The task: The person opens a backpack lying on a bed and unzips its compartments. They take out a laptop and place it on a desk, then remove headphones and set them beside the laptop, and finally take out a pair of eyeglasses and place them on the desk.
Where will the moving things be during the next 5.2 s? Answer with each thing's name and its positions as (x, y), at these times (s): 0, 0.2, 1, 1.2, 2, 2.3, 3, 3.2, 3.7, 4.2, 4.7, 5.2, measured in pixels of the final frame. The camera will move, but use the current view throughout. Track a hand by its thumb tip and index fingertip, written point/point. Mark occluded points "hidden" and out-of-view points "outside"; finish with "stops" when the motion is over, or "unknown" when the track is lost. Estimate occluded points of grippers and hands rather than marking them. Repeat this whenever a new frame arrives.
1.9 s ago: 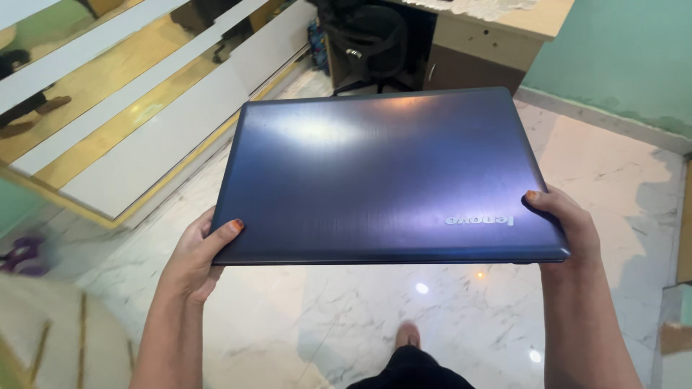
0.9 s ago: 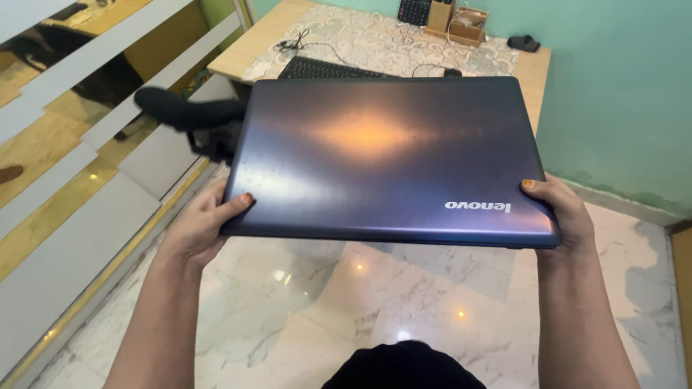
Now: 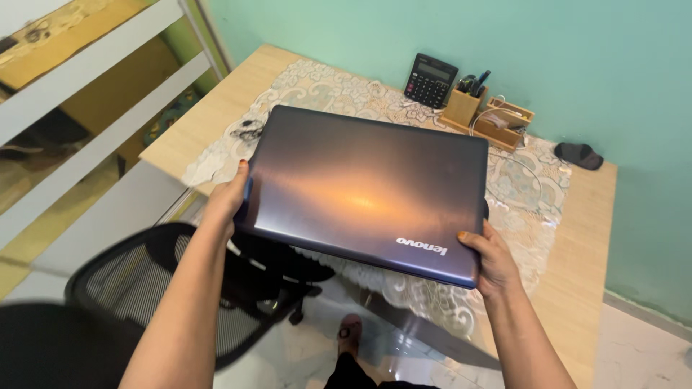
dark Lenovo laptop: (368, 189) (366, 175) (366, 176) (367, 180) (366, 167) (366, 169) (364, 156) (369, 148) (373, 142) (364, 131) stops
left hand: (241, 163)/(244, 184) (265, 150)/(267, 172) (296, 153)/(289, 163) (299, 154)/(292, 165) (296, 172)/(281, 175) (289, 159)/(285, 170) (349, 209)/(330, 187) (348, 215)/(331, 201) (353, 213)/(329, 201) (355, 186)/(341, 154) (327, 216)/(293, 184) outside
right hand: (462, 237)/(457, 216) (437, 217)/(436, 197) (418, 210)/(422, 202) (417, 218)/(421, 212) (393, 218)/(412, 194) (367, 217)/(375, 188) (403, 123)/(404, 116) (417, 90)/(419, 83) (425, 77)/(424, 61) (364, 140)/(381, 105) (331, 203)/(336, 156) outside

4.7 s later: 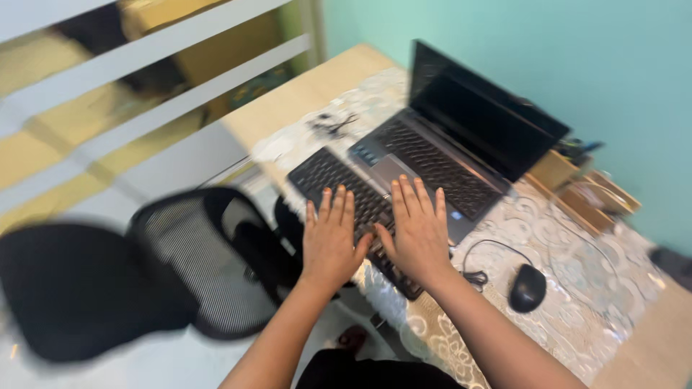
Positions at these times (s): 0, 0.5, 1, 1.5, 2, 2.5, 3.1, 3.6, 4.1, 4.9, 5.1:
left hand: (369, 235)/(347, 193) outside outside unknown
right hand: (377, 224)/(398, 181) outside/(115, 372) outside unknown

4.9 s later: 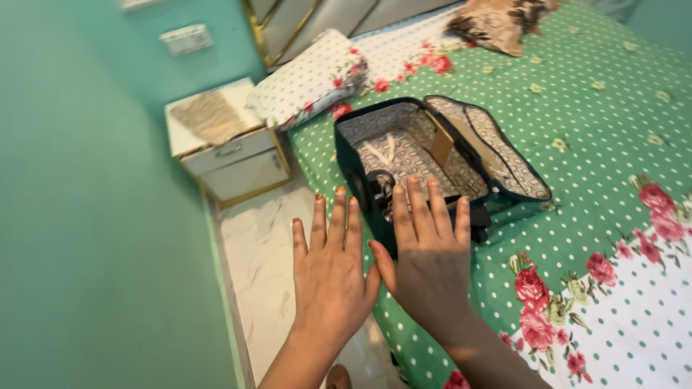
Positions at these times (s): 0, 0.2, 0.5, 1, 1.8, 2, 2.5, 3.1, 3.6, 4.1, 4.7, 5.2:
black and grey headphones: (381, 189) (381, 189) (381, 189) (381, 189) (381, 191) (399, 163) (416, 124) (412, 125) (403, 131) (405, 155) (413, 151) (429, 139)
left hand: (370, 260)/(350, 200) (363, 228)/(350, 168) (368, 193)/(368, 148) (374, 198)/(380, 175) (370, 208)/(374, 204) (385, 182)/(375, 151) (398, 126)/(420, 138) (402, 131)/(419, 143) (389, 137)/(406, 147) (389, 143)/(408, 155) (396, 139)/(417, 147) (410, 150)/(435, 159)
right hand: (374, 244)/(402, 188) (368, 204)/(398, 158) (386, 173)/(409, 136) (395, 192)/(401, 176) (401, 204)/(406, 192) (424, 183)/(435, 174) (444, 128)/(456, 120) (479, 162)/(478, 161) (450, 228)/(450, 227) (428, 206)/(421, 208) (408, 213)/(405, 210) (451, 197)/(458, 188)

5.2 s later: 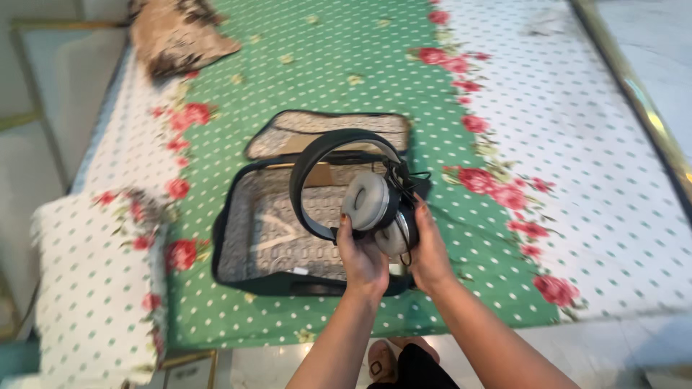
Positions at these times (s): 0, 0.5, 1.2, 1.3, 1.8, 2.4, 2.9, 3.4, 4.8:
black and grey headphones: (357, 194) (580, 213) outside outside outside outside outside outside outside
left hand: (342, 219)/(359, 196) (526, 236)/(559, 219) outside outside outside outside outside outside outside
right hand: (423, 208)/(403, 193) (628, 253)/(609, 234) outside outside outside outside outside outside outside

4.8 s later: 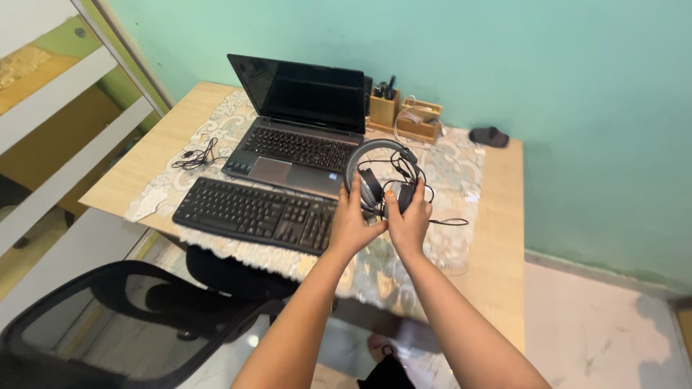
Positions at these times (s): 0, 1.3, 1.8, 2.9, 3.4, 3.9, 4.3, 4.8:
black and grey headphones: (384, 179) (386, 147) (386, 147) hidden hidden hidden hidden hidden
left hand: (387, 225)/(352, 172) (370, 184)/(354, 163) (194, 323)/(131, 309) unknown
right hand: (388, 196)/(421, 180) (368, 184)/(396, 157) (193, 322)/(179, 255) unknown

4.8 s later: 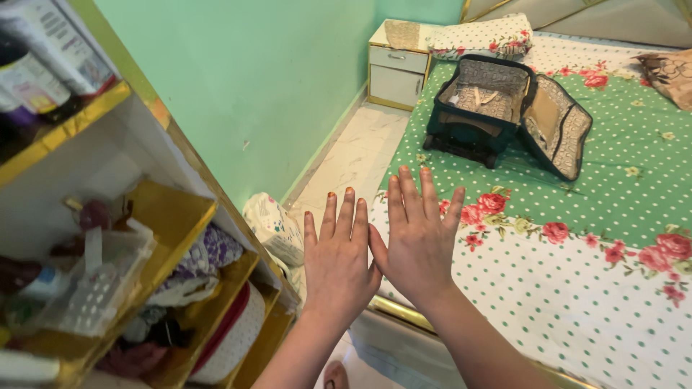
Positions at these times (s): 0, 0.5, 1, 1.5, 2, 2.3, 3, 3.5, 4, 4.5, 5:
white charger block with black cable: hidden hidden hidden hidden hidden hidden hidden hidden (448, 94) (442, 123) (438, 146)
left hand: (368, 253)/(359, 203) (336, 177)/(329, 133) (347, 143)/(347, 100) (365, 99)/(366, 63) (372, 63)/(373, 37) (378, 68)/(385, 37) (410, 51)/(425, 33) (456, 52)/(468, 34) (457, 87)/(469, 78) (431, 165)/(431, 167) (422, 178)/(429, 180)
right hand: (373, 228)/(396, 179) (337, 161)/(358, 118) (356, 122)/(362, 78) (372, 84)/(386, 47) (377, 58)/(395, 25) (385, 54)/(407, 24) (420, 47)/(443, 27) (477, 38)/(493, 19) (482, 85)/(487, 80) (453, 160)/(456, 158) (453, 164)/(454, 164)

